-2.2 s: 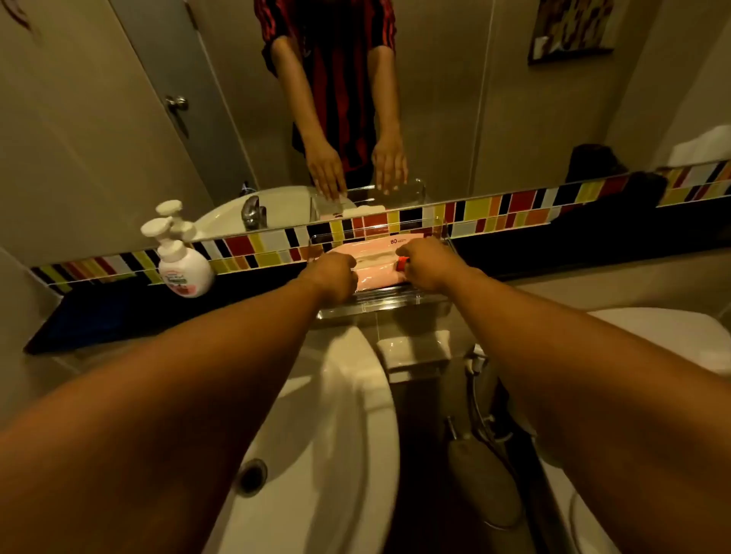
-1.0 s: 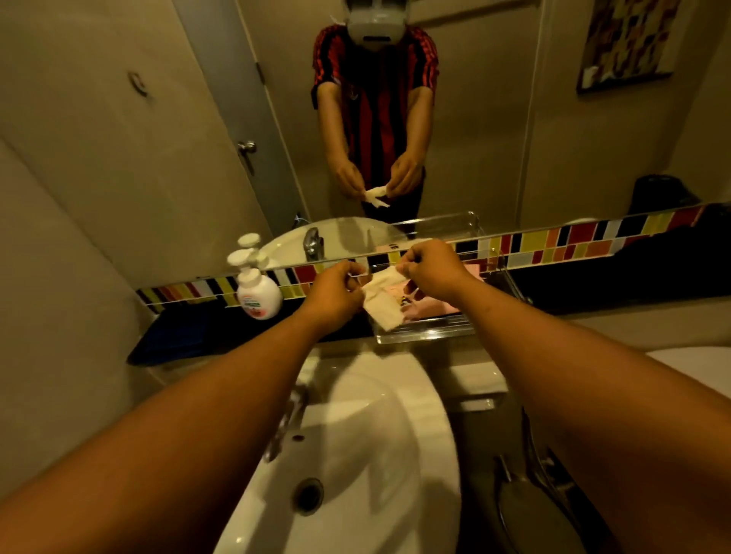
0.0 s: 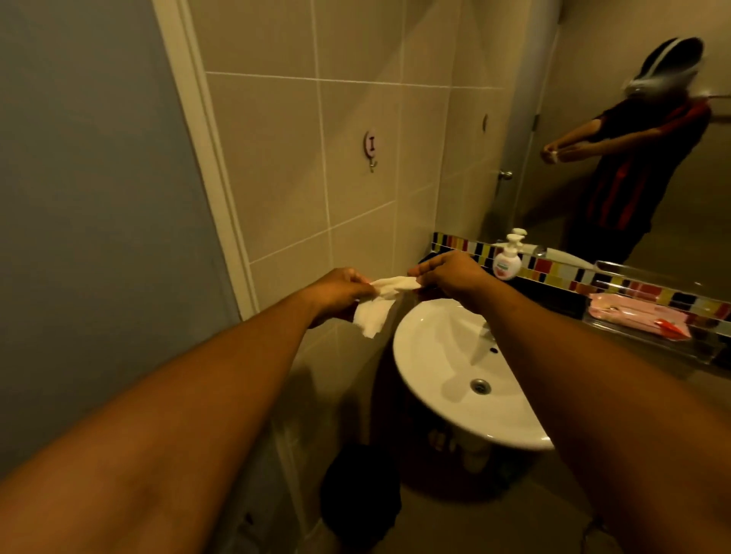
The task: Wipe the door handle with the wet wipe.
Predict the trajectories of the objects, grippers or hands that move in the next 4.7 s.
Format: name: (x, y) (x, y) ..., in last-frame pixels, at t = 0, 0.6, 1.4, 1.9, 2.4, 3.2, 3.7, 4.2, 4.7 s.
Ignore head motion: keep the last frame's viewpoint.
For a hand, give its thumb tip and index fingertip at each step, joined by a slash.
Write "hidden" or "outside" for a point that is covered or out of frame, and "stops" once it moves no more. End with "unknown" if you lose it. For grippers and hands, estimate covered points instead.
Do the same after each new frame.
white wet wipe: (380, 300) (367, 271) (358, 288) (333, 281) (301, 301) (239, 352) (235, 356) (226, 361) (225, 361)
left hand: (377, 293)/(376, 294) (367, 264)/(377, 270) (333, 296)/(338, 295) (306, 278)/(305, 275) (287, 305)/(283, 291) (217, 335)/(209, 340) (203, 345)/(198, 351) (206, 354)/(199, 367) (203, 358)/(204, 349)
right hand: (421, 283)/(412, 278) (409, 260)/(397, 259) (382, 286)/(377, 283) (360, 274)/(354, 269) (335, 298)/(327, 293) (269, 322)/(269, 329) (257, 322)/(252, 326) (239, 341)/(243, 331) (226, 352)/(229, 337)

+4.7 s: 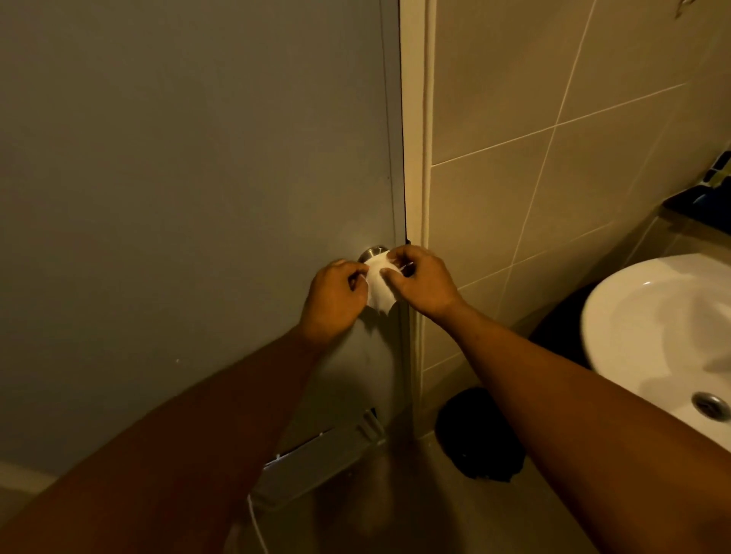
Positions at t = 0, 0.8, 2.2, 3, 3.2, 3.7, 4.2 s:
white wet wipe: (380, 281) (367, 272) (379, 259) (374, 274) stops
left hand: (359, 273)/(362, 262) (326, 170)/(345, 110) (328, 169)/(350, 110) (327, 169)/(348, 109) (328, 170)/(349, 110) (327, 171)/(348, 111) (349, 255)/(357, 225)
right hand: (384, 273)/(389, 255) (375, 264)/(378, 261) (386, 258)/(399, 256) (376, 258)/(375, 259) (379, 258)/(378, 260) (366, 287)/(365, 268) (382, 291)/(390, 255)

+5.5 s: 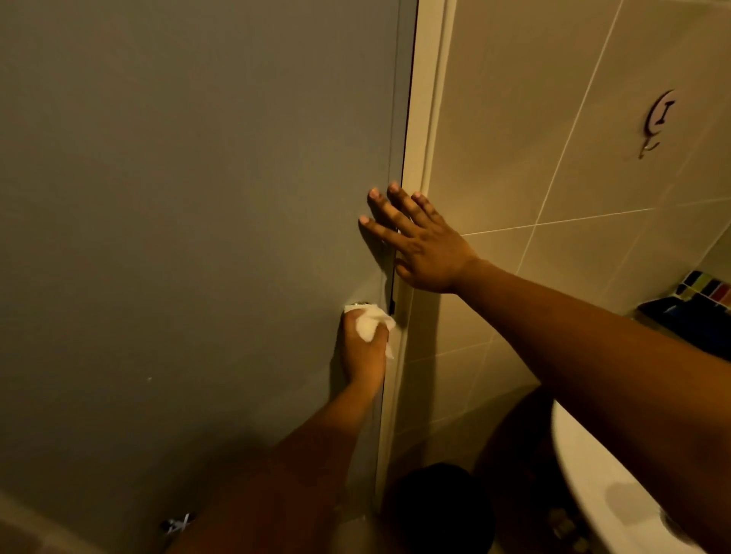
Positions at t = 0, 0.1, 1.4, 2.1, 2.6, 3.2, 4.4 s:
white wet wipe: (371, 323) (372, 324) (374, 323) (368, 333) (368, 333) (369, 341) (461, 420)
left hand: (382, 323)/(360, 309) (385, 329)/(373, 314) (381, 354)/(374, 309) (360, 345)/(353, 318) (366, 342)/(365, 321) (357, 354)/(357, 350) (432, 405)/(431, 408)
right hand: (396, 263)/(367, 215) (394, 263)/(367, 214) (424, 277)/(381, 237) (370, 341)/(375, 322) (371, 347)/(373, 337) (383, 358)/(381, 357) (476, 431)/(484, 445)

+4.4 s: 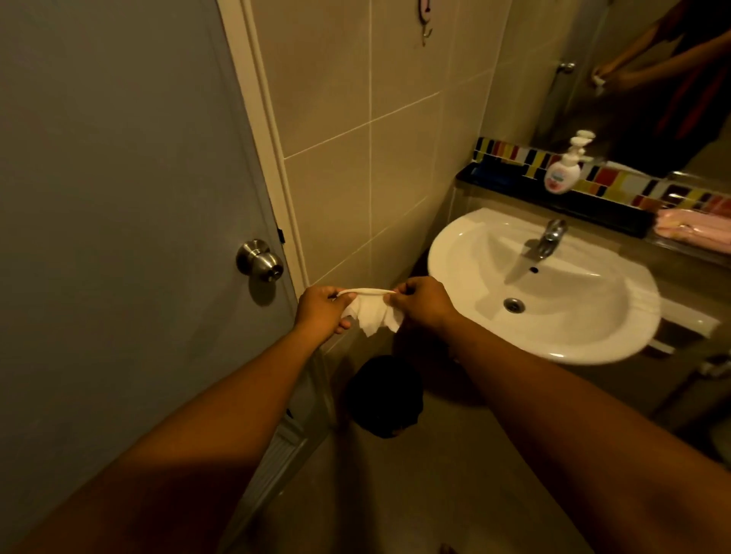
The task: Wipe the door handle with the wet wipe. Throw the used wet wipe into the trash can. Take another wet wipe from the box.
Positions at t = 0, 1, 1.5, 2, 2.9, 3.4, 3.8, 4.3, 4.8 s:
white wet wipe: (372, 310) (395, 367) (391, 393) (387, 403) (387, 403) hidden hidden hidden hidden
left hand: (349, 295)/(350, 299) (389, 342)/(388, 343) (383, 371)/(381, 373) (376, 360)/(374, 363) (459, 186)/(453, 187) (650, 120)/(634, 127) (716, 167)/(701, 174) (699, 220)/(688, 218) (694, 214)/(698, 213)
right hand: (388, 295)/(397, 303) (422, 356)/(418, 355) (413, 375)/(410, 372) (403, 368)/(403, 363) (519, 223)/(522, 202) outside outside outside (730, 224)/(727, 226)

